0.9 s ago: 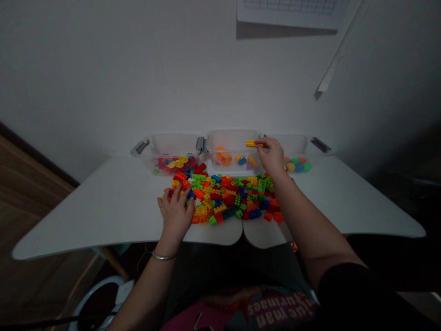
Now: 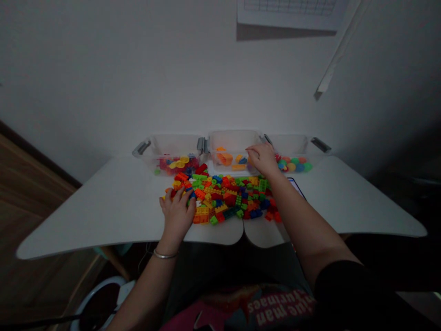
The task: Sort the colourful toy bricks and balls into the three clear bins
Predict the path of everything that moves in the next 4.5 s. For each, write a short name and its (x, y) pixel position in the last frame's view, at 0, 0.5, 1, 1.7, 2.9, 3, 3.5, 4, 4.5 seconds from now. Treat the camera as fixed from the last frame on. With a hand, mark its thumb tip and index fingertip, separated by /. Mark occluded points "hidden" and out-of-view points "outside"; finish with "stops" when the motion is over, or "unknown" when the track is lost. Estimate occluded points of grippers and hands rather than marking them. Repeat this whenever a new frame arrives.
lime green brick: hidden (263, 182) (264, 181) (266, 175) (252, 146) (251, 147) (246, 161) stops
right hand: (250, 150)/(246, 151) (265, 172)/(265, 169) (260, 182)/(264, 179) (267, 178)/(263, 171) (255, 147)/(254, 142) (254, 148)/(252, 143) (251, 151)/(248, 153) (240, 156)/(235, 152) (198, 182)/(194, 170)

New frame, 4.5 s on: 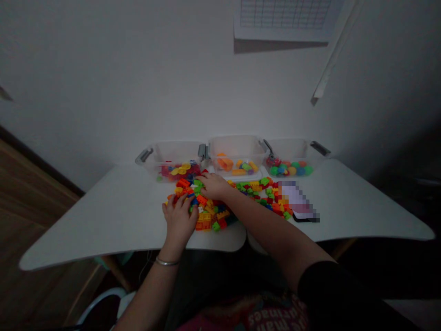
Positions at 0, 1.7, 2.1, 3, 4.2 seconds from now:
long red brick: (203, 174) (203, 175) (204, 177) (253, 152) (247, 171)
right hand: (200, 189)/(196, 177) (208, 182)/(200, 181) (205, 182)/(200, 180) (256, 154)/(257, 145) (247, 165)/(247, 155)

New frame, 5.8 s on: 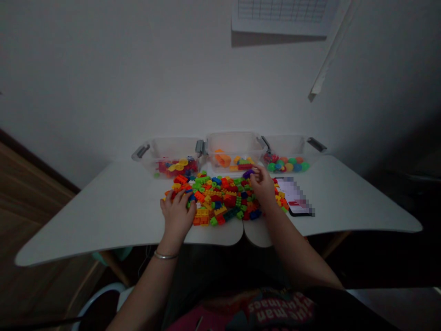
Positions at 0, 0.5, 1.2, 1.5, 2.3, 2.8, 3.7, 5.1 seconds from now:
purple brick: (248, 174) (256, 141) hidden hidden (252, 161) stops
small green brick: hidden hidden hidden hidden hidden hidden (212, 178) (235, 163)
right hand: (251, 174)/(250, 165) (257, 145)/(257, 134) (248, 153)/(244, 152) (250, 159)/(247, 149) (240, 192)/(237, 186) (221, 183)/(216, 178) (208, 180)/(208, 179) (248, 154)/(246, 150)

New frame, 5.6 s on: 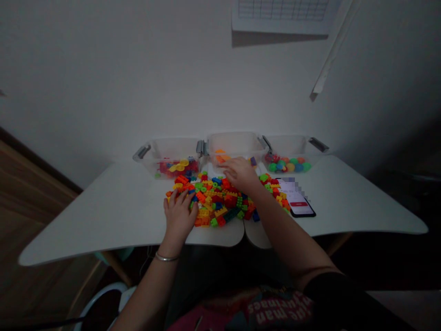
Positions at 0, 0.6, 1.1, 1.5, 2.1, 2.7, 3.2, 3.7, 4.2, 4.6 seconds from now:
yellow round toy piece: hidden hidden hidden hidden hidden hidden (205, 185) (205, 181) (176, 151) (192, 165)
left hand: (194, 202)/(194, 193) (195, 202)/(194, 193) (194, 201)/(194, 193) (200, 204)/(202, 191) (199, 201)/(199, 190) (206, 188)/(207, 188) (205, 188)/(205, 186) (206, 180)/(206, 179) (178, 154)/(178, 152) (181, 158)/(181, 162)
right hand: (226, 171)/(218, 166) (219, 187)/(215, 188) (221, 185)/(218, 184) (237, 198)/(239, 187) (242, 193)/(240, 189) (244, 193)/(240, 192) stops

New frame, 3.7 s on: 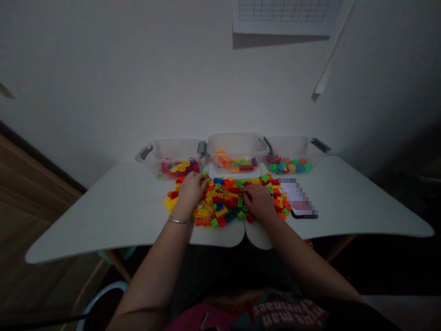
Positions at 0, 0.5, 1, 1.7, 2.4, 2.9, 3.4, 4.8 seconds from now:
yellow round toy piece: (205, 181) (177, 152) (193, 165) stops
small orange-yellow toy piece: hidden hidden hidden hidden hidden (211, 182) (184, 151) hidden
left hand: (206, 180)/(206, 180) (179, 154)/(178, 152) (182, 159)/(182, 162) (210, 180)/(212, 178) (210, 184)/(213, 183) (211, 183)/(213, 180) (185, 156)/(186, 148) (220, 181)/(221, 181)

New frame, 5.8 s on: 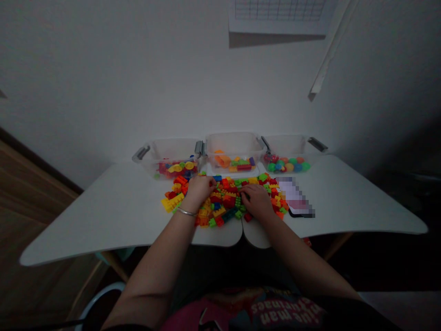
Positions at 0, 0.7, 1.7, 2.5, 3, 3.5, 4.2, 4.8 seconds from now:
small lime green toy piece: hidden (217, 184) (182, 156) hidden hidden hidden hidden hidden
small blue brick: (218, 178) (218, 178) (218, 178) (218, 178) (218, 177) (207, 174) (214, 175) (214, 174)
left hand: (213, 187)/(214, 185) (219, 187)/(217, 185) (181, 158)/(180, 159) (207, 169)/(209, 164) (215, 184)/(217, 186) (204, 178)/(205, 179) (214, 180)/(216, 178) (211, 177)/(215, 177)

